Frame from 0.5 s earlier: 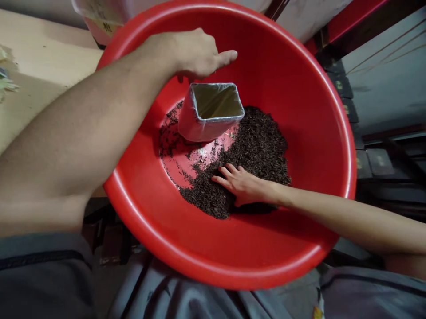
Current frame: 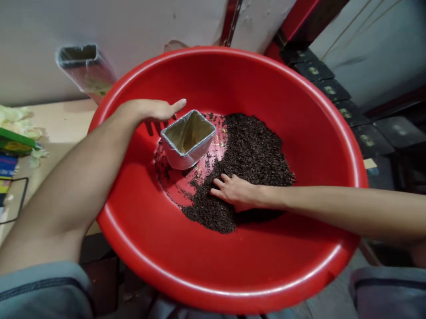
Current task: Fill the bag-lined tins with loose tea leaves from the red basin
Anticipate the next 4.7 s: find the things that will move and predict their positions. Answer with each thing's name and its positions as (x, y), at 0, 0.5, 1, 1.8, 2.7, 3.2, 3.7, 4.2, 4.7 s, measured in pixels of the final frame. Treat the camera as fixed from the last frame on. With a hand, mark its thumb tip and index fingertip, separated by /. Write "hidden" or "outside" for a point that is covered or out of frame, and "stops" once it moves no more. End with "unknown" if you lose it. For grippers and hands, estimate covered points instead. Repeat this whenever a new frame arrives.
red bag-lined tea tin: (188, 141) (188, 141) (188, 141) (188, 141) (188, 141) (188, 141) (189, 151) stops
loose dark tea leaves: (241, 170) (243, 173) (242, 171) (238, 182) (227, 188) (228, 181) (236, 181) stops
left hand: (188, 99)/(174, 125) (186, 99)/(175, 132) (176, 105)/(162, 120) (171, 105)/(161, 117) (173, 113)/(163, 121) (192, 125)/(188, 125) (181, 130)/(190, 130) (180, 132)/(190, 130) (177, 132)/(188, 132)
right hand: (234, 208)/(212, 193) (228, 201)/(211, 194) (223, 197)/(210, 195) (233, 193)/(219, 185) (193, 151)/(176, 145) (212, 121)/(211, 118) (247, 178)/(239, 147) (246, 172)/(237, 147) (248, 169)/(238, 147)

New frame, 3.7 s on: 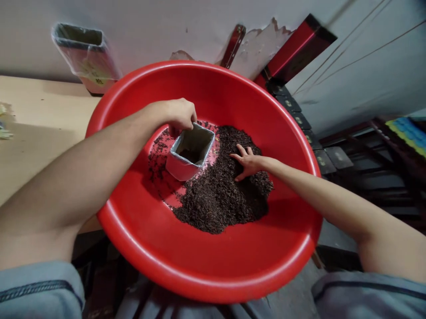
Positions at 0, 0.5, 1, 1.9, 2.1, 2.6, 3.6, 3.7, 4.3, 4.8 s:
loose dark tea leaves: (223, 186) (223, 187) (222, 188) (224, 186) (224, 187) (229, 124) (222, 194) (222, 194) (223, 188) (223, 189)
left hand: (185, 132)/(191, 133) (184, 133)/(191, 133) (181, 133)/(189, 134) (176, 135)/(185, 137) (178, 134)/(184, 138) (182, 132)/(182, 138) (182, 134)/(185, 138) (181, 134)/(184, 139) (181, 135)/(187, 135) (177, 132)/(184, 137)
right hand: (234, 184)/(229, 156) (234, 178)/(227, 155) (236, 176)/(228, 155) (238, 168)/(230, 154) (235, 165)/(231, 151) (217, 130)/(220, 105) (215, 88)/(202, 115) (235, 91)/(215, 114) (221, 189)/(214, 164) (221, 188)/(212, 172)

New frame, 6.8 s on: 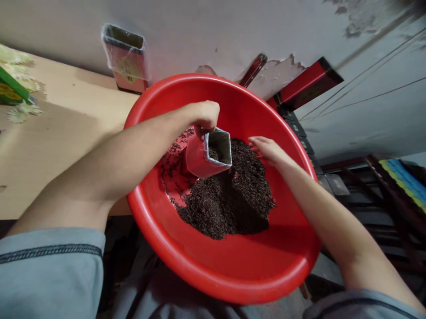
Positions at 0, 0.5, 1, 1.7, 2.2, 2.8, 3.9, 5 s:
red bag-lined tea tin: (208, 153) (203, 149) (202, 151) (214, 155) (210, 157) (199, 150) (206, 153) (206, 153)
loose dark tea leaves: (230, 198) (229, 195) (229, 198) (260, 151) (244, 176) (231, 197) stops
left hand: (208, 135)/(213, 135) (197, 129)/(206, 132) (199, 132)/(204, 135) (226, 135)/(226, 139) (229, 135)/(228, 141) (192, 139)/(200, 140) (204, 144)/(199, 149) (201, 146)/(199, 150)
right hand: (248, 138)/(244, 140) (231, 174)/(230, 149) (235, 172)/(231, 160) (256, 143)/(253, 139) unknown

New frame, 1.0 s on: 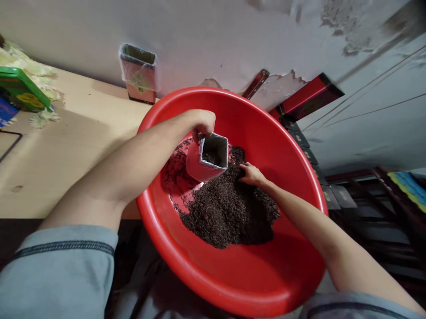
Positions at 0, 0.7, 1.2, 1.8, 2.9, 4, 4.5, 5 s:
red bag-lined tea tin: (207, 158) (218, 162) (214, 164) (204, 157) (208, 160) stops
loose dark tea leaves: (232, 206) (263, 160) (248, 184) (234, 205) stops
left hand: (204, 140)/(209, 143) (230, 143)/(230, 147) (233, 144)/(232, 149) (197, 146)/(205, 147) (209, 151)/(204, 156) (206, 153)/(203, 157) (205, 157)/(204, 164) unknown
right hand: (238, 180)/(235, 168) (259, 152)/(257, 148) unknown

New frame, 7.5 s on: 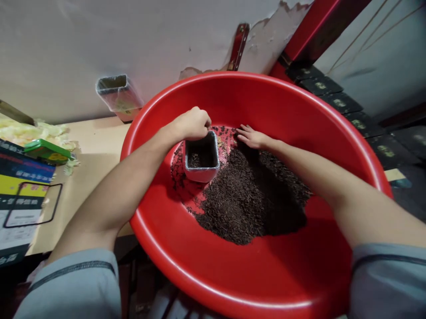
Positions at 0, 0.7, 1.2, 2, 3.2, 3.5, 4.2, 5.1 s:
loose dark tea leaves: (252, 195) (248, 200) (245, 202) (248, 202) (252, 198) (233, 211) (210, 136) (191, 155)
left hand: (201, 132)/(207, 133) (201, 124)/(209, 125) (198, 125)/(209, 125) (198, 124)/(206, 124) (194, 123)/(201, 129) (191, 120)/(199, 125) (184, 127)/(194, 126) (183, 128)/(193, 127)
right hand: (233, 137)/(232, 134) (231, 131)/(230, 129) (231, 154)/(227, 163) (240, 157)/(240, 154) (230, 224)/(218, 214) (228, 222)/(216, 215) (196, 137)/(198, 124) (182, 161)/(183, 147)

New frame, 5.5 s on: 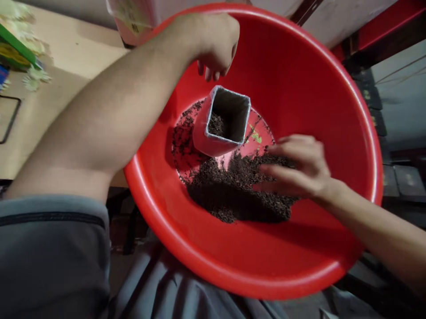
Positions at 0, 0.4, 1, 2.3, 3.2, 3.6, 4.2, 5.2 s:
loose dark tea leaves: (240, 189) (252, 180) (249, 180) (238, 185) (249, 189) (249, 189) (262, 178) (260, 178)
left hand: (218, 72)/(218, 80) (211, 59)/(219, 73) (210, 67)/(220, 79) (215, 72)/(219, 83) (225, 62)/(226, 77) unknown
right hand: (251, 184)/(247, 169) (233, 217)/(197, 202) (225, 209)/(199, 203) (224, 192)/(223, 197) (233, 99)/(229, 106) (270, 147)/(257, 154) (225, 199)/(210, 193) (224, 195)/(222, 201)

